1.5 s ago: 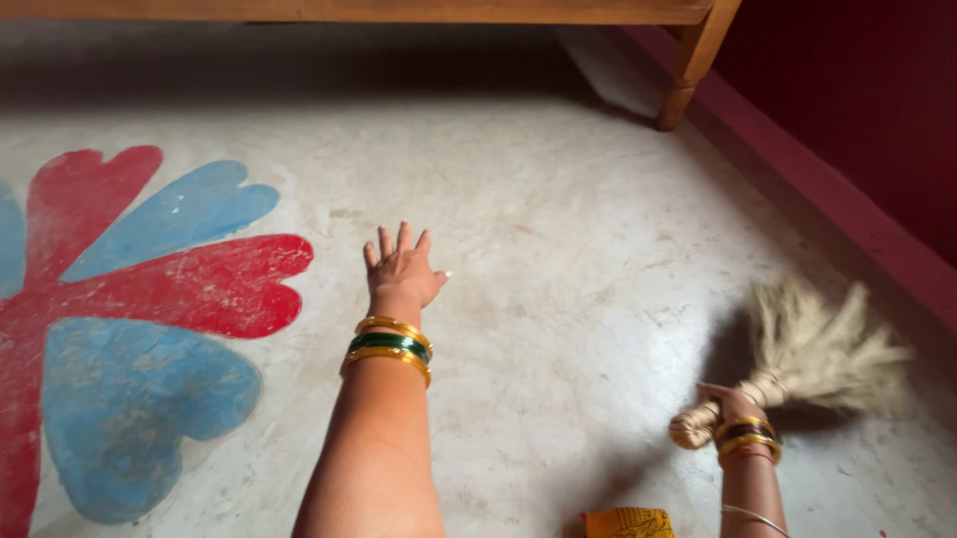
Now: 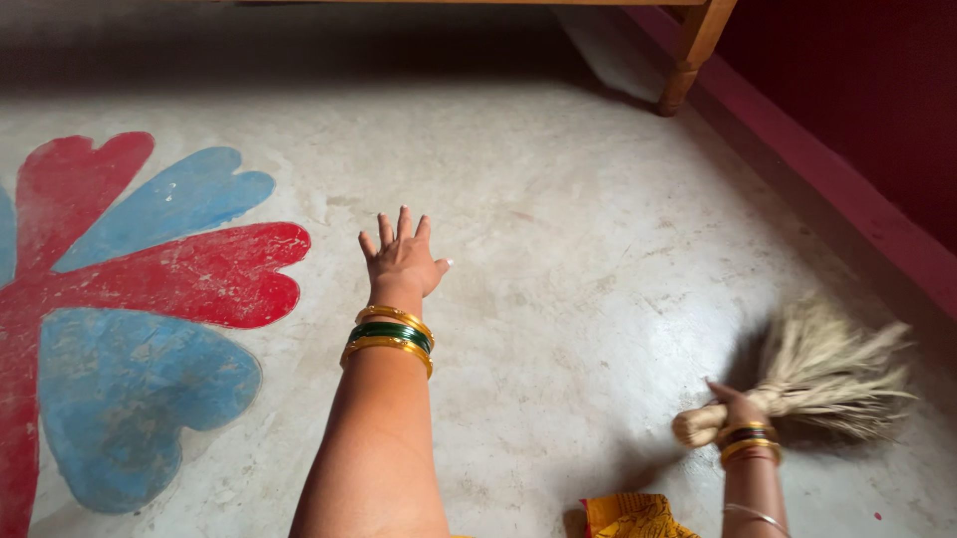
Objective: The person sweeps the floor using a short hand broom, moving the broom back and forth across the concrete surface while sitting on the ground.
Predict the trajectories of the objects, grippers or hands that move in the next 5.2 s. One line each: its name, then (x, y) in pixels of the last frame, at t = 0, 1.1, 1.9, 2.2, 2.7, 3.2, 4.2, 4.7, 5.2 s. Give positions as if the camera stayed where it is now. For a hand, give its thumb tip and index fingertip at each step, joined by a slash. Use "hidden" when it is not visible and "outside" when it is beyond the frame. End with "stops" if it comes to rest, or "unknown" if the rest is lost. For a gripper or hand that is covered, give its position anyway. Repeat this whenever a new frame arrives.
short straw hand broom: (796, 389) (697, 271) (521, 330) (495, 307) (696, 310) (527, 329) (749, 373) (536, 331) (486, 323)
left hand: (448, 263)/(424, 215) (456, 260)/(432, 213) (450, 267)/(428, 222) (458, 257)/(434, 197) (445, 257)/(420, 209) (450, 262)/(425, 213) (430, 267)/(404, 219) (443, 267)/(422, 218) (452, 271)/(430, 226)
right hand: (712, 371)/(712, 404) (641, 343)/(649, 343) (509, 396)/(510, 401) (499, 357)/(496, 363) (649, 378)/(697, 354) (520, 411)/(558, 368) (667, 392)/(687, 406) (523, 412)/(556, 380) (489, 397)/(502, 376)

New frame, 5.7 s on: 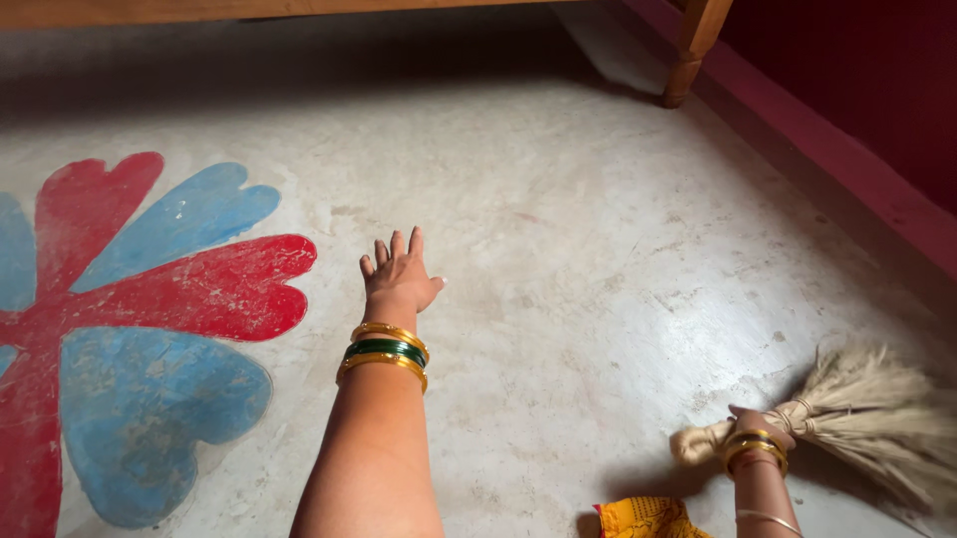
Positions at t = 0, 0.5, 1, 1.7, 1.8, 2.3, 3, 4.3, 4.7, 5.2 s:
short straw hand broom: (822, 421) (545, 336) (536, 317) (738, 359) (675, 337) (437, 369) (816, 379) (731, 304) (750, 354) (466, 352)
left hand: (443, 282)/(416, 227) (458, 281)/(435, 226) (479, 271)/(455, 219) unknown
right hand: (726, 401)/(742, 426) (526, 421)/(554, 392) (533, 385)/(537, 370) (669, 394)/(698, 397) (616, 394)/(644, 386) (477, 452)/(475, 414) (732, 384)/(743, 398) (673, 337)/(675, 346) (673, 389)/(696, 394) (495, 437)/(499, 399)

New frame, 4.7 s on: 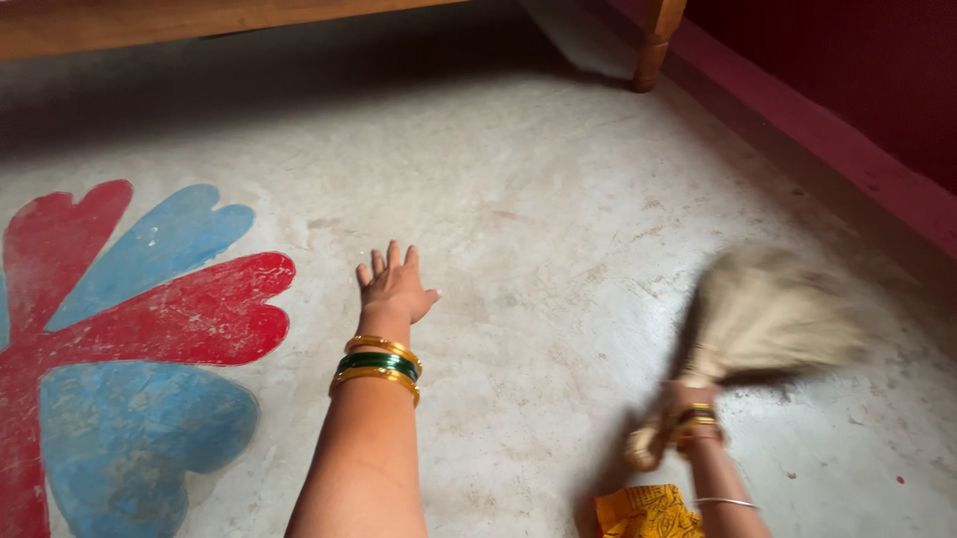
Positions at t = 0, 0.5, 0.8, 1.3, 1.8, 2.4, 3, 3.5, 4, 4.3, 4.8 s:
short straw hand broom: (733, 341) (443, 363) (522, 297) (796, 368) (477, 358) (638, 283) (666, 320) (409, 377) (706, 285) (793, 369) (491, 351)
right hand: (658, 382)/(682, 385) (477, 448)/(480, 408) (517, 381)/(532, 359) (710, 384)/(738, 395) (487, 444)/(496, 408) (600, 338)/(602, 341) (615, 375)/(637, 368) (458, 464)/(450, 424) (648, 331)/(656, 341) (706, 385)/(727, 392) (504, 439)/(511, 401)

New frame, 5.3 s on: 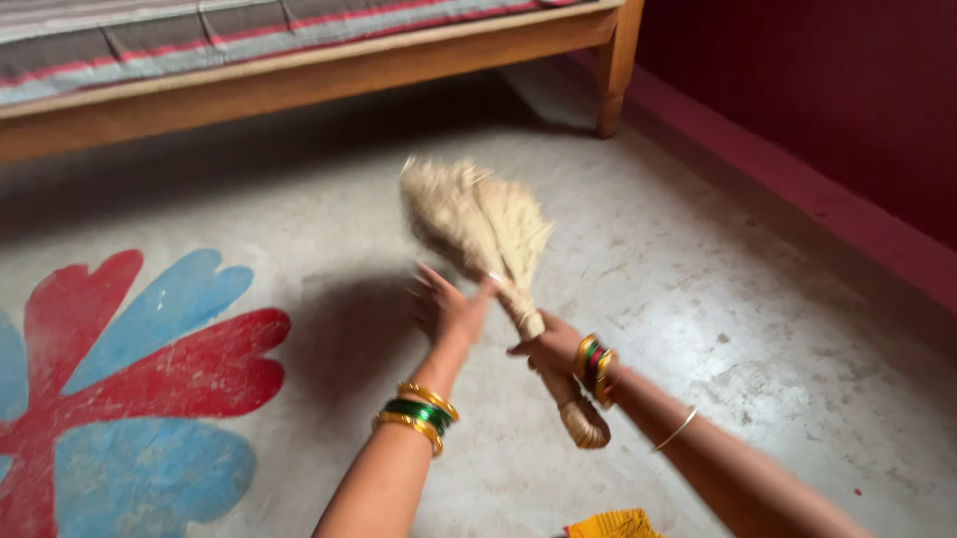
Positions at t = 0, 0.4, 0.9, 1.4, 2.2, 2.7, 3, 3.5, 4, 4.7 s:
short straw hand broom: (505, 276) (591, 240) (700, 357) (364, 383) (763, 430) (399, 371) (354, 349) (763, 442) (495, 344) (615, 328)
left hand: (499, 283)/(444, 267) (626, 306)/(601, 294) (668, 417)/(646, 371) (403, 438)/(374, 448) (734, 473)/(695, 452) (432, 408)/(403, 421) (407, 385)/(378, 399) (723, 483)/(690, 454) (505, 401)/(481, 404) (604, 395)/(569, 380)
right hand: (513, 350)/(517, 328) (654, 290)/(646, 291) (795, 342)/(823, 309) (669, 304)/(694, 263) (804, 285)/(835, 255) (742, 290)/(772, 270) (708, 271)/(734, 245) (775, 293)/(800, 262) (762, 299)/(789, 275) (714, 277)/(733, 247)

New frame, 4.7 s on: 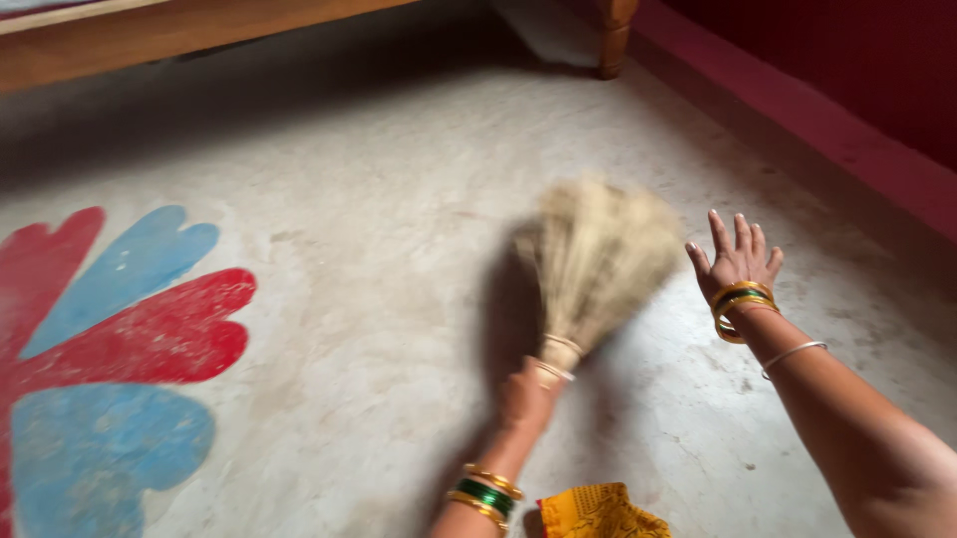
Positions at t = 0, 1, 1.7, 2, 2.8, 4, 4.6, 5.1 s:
short straw hand broom: (580, 306) (266, 374) (648, 352) (466, 311) (564, 283) (409, 282) (664, 342) (346, 352)
left hand: (564, 378)/(531, 361) (334, 399)/(310, 424) (611, 410)/(583, 397) (462, 375)/(438, 373) (552, 355)/(521, 341) (447, 348)/(419, 348) (632, 406)/(602, 396) (384, 402)/(356, 412)
right hand: (691, 249)/(715, 215) (628, 248)/(644, 214) (770, 282)/(794, 248) (732, 274)/(757, 245) (708, 245)/(727, 210) (639, 243)/(650, 207) (807, 269)/(836, 240) (651, 253)/(666, 220)

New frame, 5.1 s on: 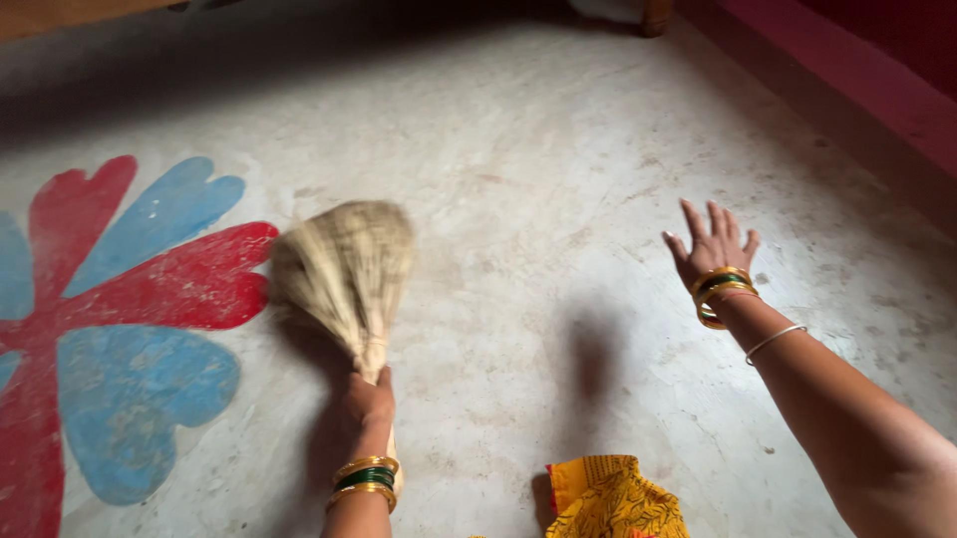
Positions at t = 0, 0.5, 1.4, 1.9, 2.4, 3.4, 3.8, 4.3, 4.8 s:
short straw hand broom: (359, 314) (597, 279) (365, 301) (437, 222) (656, 254) (638, 224) (655, 242) (371, 225) (663, 78)
left hand: (393, 363)/(366, 371) (584, 353)/(552, 329) (412, 335)/(408, 340) (522, 279)/(508, 278) (656, 310)/(651, 312) (642, 321)/(626, 282) (646, 319)/(623, 279) (449, 284)/(401, 266) (672, 203)/(638, 170)
right hand: (668, 234)/(687, 201) (739, 215)/(770, 177) (677, 241)/(692, 205) (699, 237)/(713, 198) (805, 254)/(833, 220) (761, 226)/(783, 189) (818, 251)/(846, 216) (715, 225)/(739, 190) (648, 142)/(621, 166)

